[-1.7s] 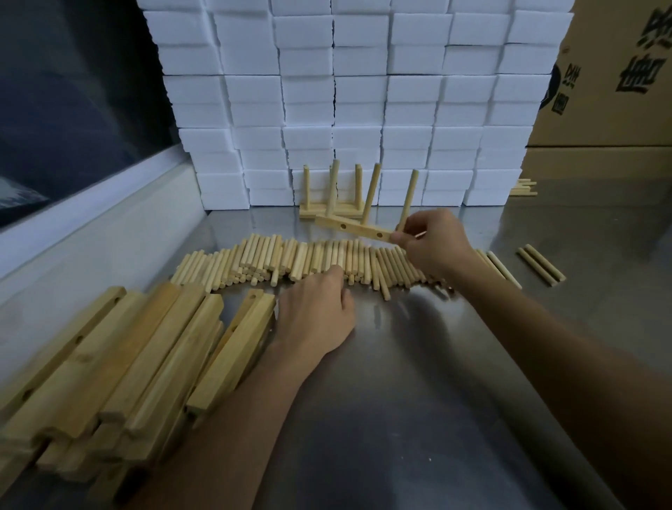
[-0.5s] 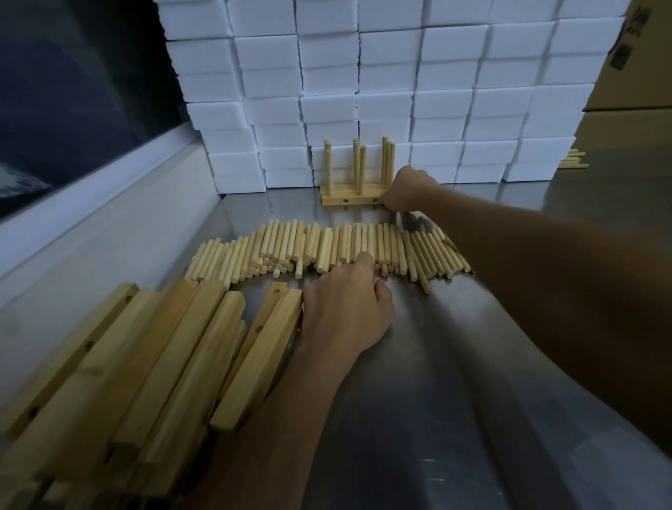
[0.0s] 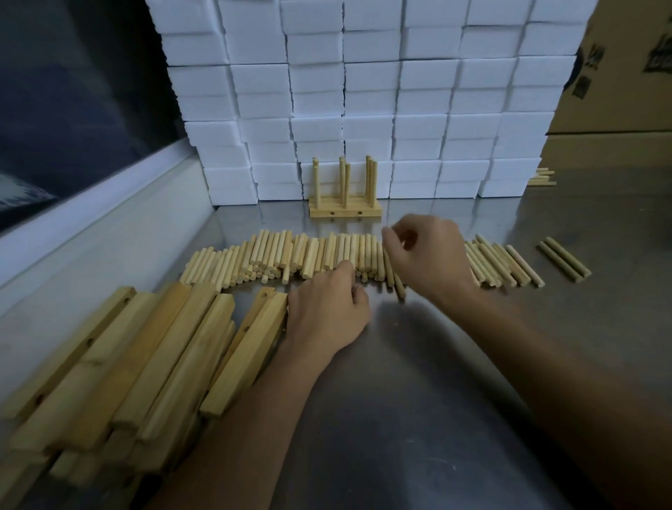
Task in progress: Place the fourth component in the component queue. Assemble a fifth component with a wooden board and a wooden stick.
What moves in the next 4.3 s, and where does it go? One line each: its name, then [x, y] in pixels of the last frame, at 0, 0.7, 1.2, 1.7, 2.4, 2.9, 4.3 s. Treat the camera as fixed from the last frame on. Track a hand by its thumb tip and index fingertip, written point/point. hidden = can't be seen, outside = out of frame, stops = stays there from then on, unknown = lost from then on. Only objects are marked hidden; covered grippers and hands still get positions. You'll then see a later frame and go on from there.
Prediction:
pale wooden board with holes: [246, 352] [246, 352] [251, 353] [254, 336] [323, 296] [345, 287] [348, 284]
short round wooden stick: [397, 281] [397, 281] [397, 281] [397, 281] [397, 281] [397, 281] [402, 263]
left hand: [360, 278]/[351, 284] [330, 278]/[320, 268] [294, 321]/[276, 286] [300, 299]/[272, 279] [331, 243]/[346, 252] [333, 247]/[349, 250] [343, 259]/[357, 253]
right hand: [387, 231]/[388, 244] [405, 249]/[411, 273] [405, 249]/[410, 273] [405, 249]/[410, 274] [405, 249]/[410, 275] [412, 243]/[415, 265] [409, 261]/[417, 255]

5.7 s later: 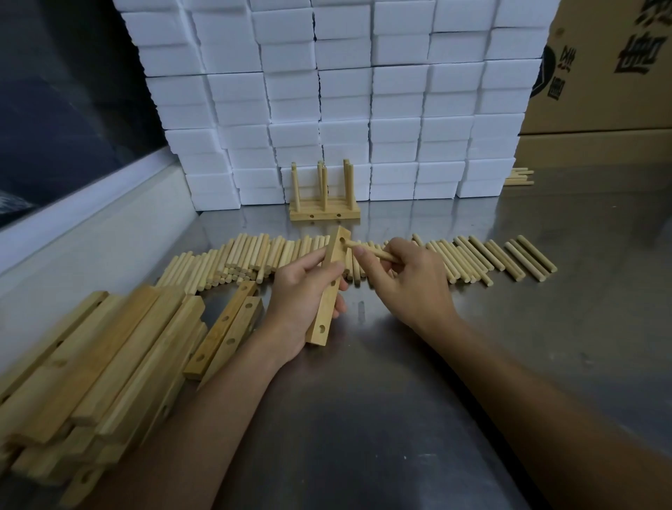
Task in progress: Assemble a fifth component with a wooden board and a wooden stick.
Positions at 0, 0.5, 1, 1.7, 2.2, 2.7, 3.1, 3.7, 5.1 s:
pale wooden board with holes: [330, 286] [326, 283] [329, 288] [321, 287] [320, 289] [318, 284] [299, 265] [307, 269] [307, 269]
short round wooden stick: [375, 251] [374, 250] [380, 258] [372, 263] [376, 269] [372, 265] [327, 207] [315, 205] [316, 205]
short round wooden stick: hidden hidden hidden hidden hidden hidden hidden [387, 259] [386, 245]
left hand: [341, 261]/[348, 245] [346, 268]/[343, 235] [340, 280]/[349, 245] [331, 281]/[342, 254] [337, 284]/[345, 248] [331, 281]/[340, 269] [303, 249]/[308, 248] [313, 271]/[320, 256] [314, 265]/[323, 251]
right hand: [360, 248]/[387, 274] [366, 249]/[382, 272] [372, 256]/[376, 264] [361, 269]/[363, 271] [365, 260]/[354, 278] [360, 255]/[357, 256] [392, 239]/[389, 252] [386, 269]/[391, 263] [387, 270]/[387, 248]

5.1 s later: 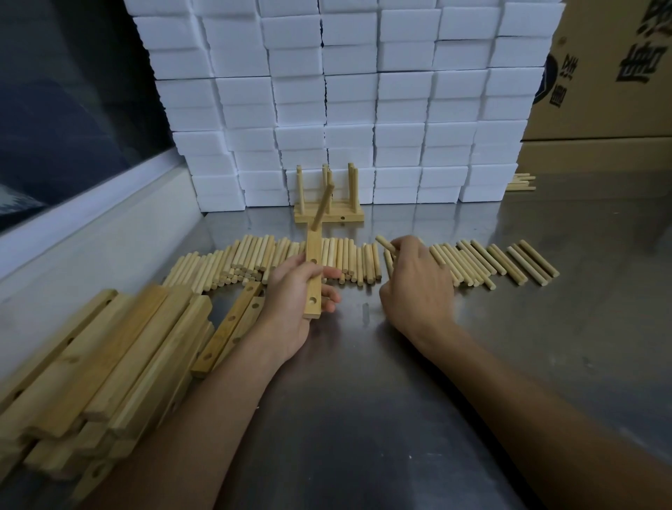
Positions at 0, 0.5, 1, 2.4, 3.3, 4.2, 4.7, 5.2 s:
pale wooden board with holes: [313, 270] [318, 266] [316, 265] [328, 264] [334, 266] [340, 272] [313, 263] [302, 259]
short round wooden stick: [322, 207] [329, 202] [331, 201] [357, 210] [387, 242] [400, 260] [354, 226] [325, 206]
short round wooden stick: [391, 248] [391, 263] [395, 245] [354, 267] [366, 273] [373, 287] [348, 259] [324, 239]
left hand: [320, 266]/[328, 253] [326, 261]/[334, 255] [319, 259]/[329, 259] [332, 267]/[341, 262] [343, 274]/[367, 253] [349, 271]/[355, 246] [307, 258]/[321, 270] [295, 254]/[310, 256]
right hand: [391, 272]/[391, 250] [367, 248]/[389, 261] [389, 242]/[390, 242] [348, 264]/[344, 268] [357, 271]/[354, 285] [365, 272]/[356, 293] [390, 237]/[379, 261] [397, 263]/[401, 267]

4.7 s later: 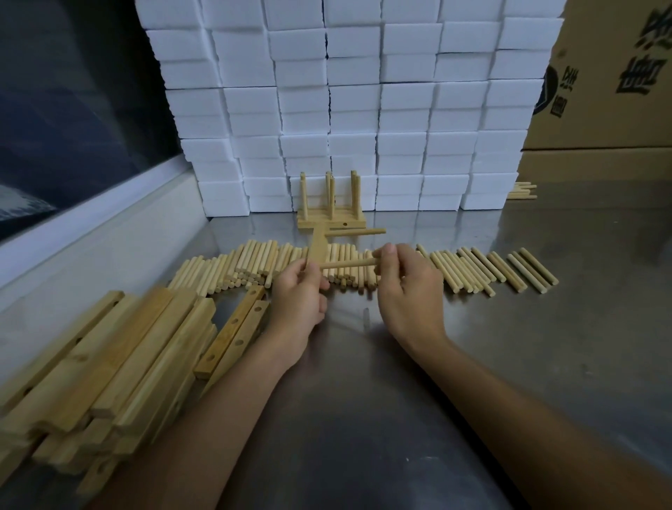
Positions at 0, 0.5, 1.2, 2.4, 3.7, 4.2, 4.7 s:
pale wooden board with holes: [315, 268] [304, 264] [303, 263] [304, 264] [309, 266] [316, 263] [319, 260]
short round wooden stick: [356, 232] [327, 213] [318, 212] [322, 212] [334, 212] [353, 219] [364, 229]
short round wooden stick: [350, 264] [326, 244] [317, 243] [320, 243] [329, 245] [341, 257] [354, 266]
short round wooden stick: hidden [397, 265] [398, 269] [391, 258] [328, 304] [333, 305] [347, 302]
left hand: [309, 263]/[322, 275] [298, 259]/[312, 261] [295, 258]/[310, 258] [296, 258]/[313, 258] [301, 257]/[317, 268] [310, 259]/[324, 273] [314, 260]/[323, 282]
right hand: [391, 244]/[380, 267] [397, 269]/[402, 273] [398, 271]/[405, 279] [386, 244]/[387, 248] [328, 302]/[311, 296] [331, 310]/[329, 314] [327, 301]/[330, 309]

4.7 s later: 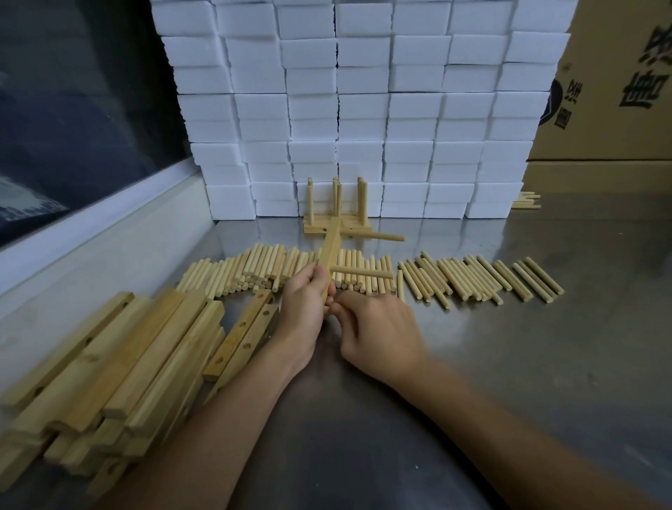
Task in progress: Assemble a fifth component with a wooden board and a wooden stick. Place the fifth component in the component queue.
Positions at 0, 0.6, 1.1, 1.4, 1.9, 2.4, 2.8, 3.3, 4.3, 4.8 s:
pale wooden board with holes: [328, 265] [324, 268] [327, 273] [322, 271] [326, 269] [347, 238] [337, 236] stops
short round wooden stick: [373, 236] [335, 209] [319, 211] [307, 213] [304, 218] [328, 194] [309, 207] stops
short round wooden stick: [362, 271] [342, 240] [350, 240] [343, 235] [343, 233] [364, 205] [337, 208] stops
short round wooden stick: [355, 307] [360, 271] [385, 263] [378, 257] [381, 249] [402, 216] [369, 208] [364, 213] [365, 208] [365, 208]
left hand: [322, 265]/[332, 287] [325, 265]/[344, 265] [339, 276]/[340, 264] [332, 273]/[336, 263] [338, 270]/[339, 268] [342, 278]/[345, 279] [337, 275]/[343, 277] [335, 274]/[342, 275] [340, 280]/[348, 284] [286, 287]/[287, 284]
right hand: [335, 306]/[337, 314] [347, 276]/[340, 281] [366, 265]/[372, 286] [355, 271]/[360, 290] [364, 276]/[363, 283] [386, 239]/[385, 240] [365, 231]/[368, 236] [362, 231]/[368, 234] [392, 281]/[397, 290] [391, 280]/[394, 293]

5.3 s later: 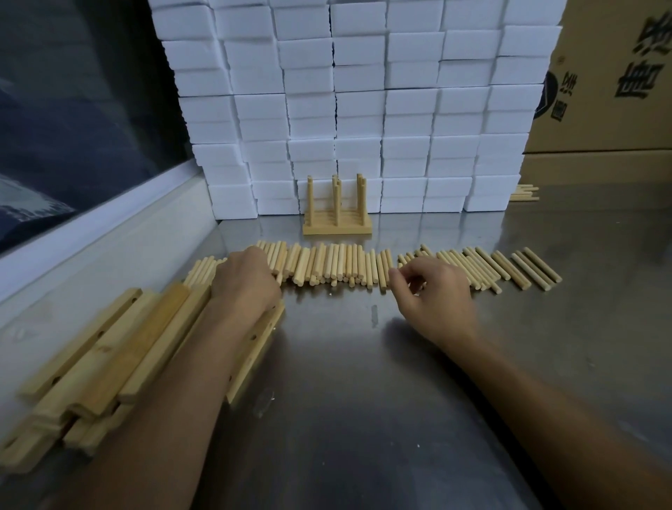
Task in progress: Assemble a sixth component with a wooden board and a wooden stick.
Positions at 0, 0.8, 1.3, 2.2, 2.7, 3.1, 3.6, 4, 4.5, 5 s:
orange-brown wooden board with holes: [245, 331] [326, 294] [337, 303] [341, 292] [343, 292] [344, 292] [343, 293] [344, 293] [355, 293] [358, 295]
short round wooden stick: hidden hidden hidden [397, 272] [401, 277] [397, 272] [393, 247] [409, 266] stops
left hand: [258, 286]/[259, 282] [325, 255]/[341, 252] [341, 264]/[348, 261] [341, 269]/[353, 262] [341, 270]/[353, 262] [344, 270]/[354, 261] [344, 271]/[355, 264] [346, 271]/[356, 265] [371, 277]/[372, 257] [376, 284]/[382, 257]
right hand: [392, 270]/[395, 284] [394, 269]/[396, 283] [385, 280]/[392, 264] [379, 281]/[388, 279] [396, 273]/[406, 291] [411, 291]/[412, 287] [406, 278]/[398, 260] [389, 252]/[410, 284] [385, 257]/[414, 288] [391, 259]/[411, 284]

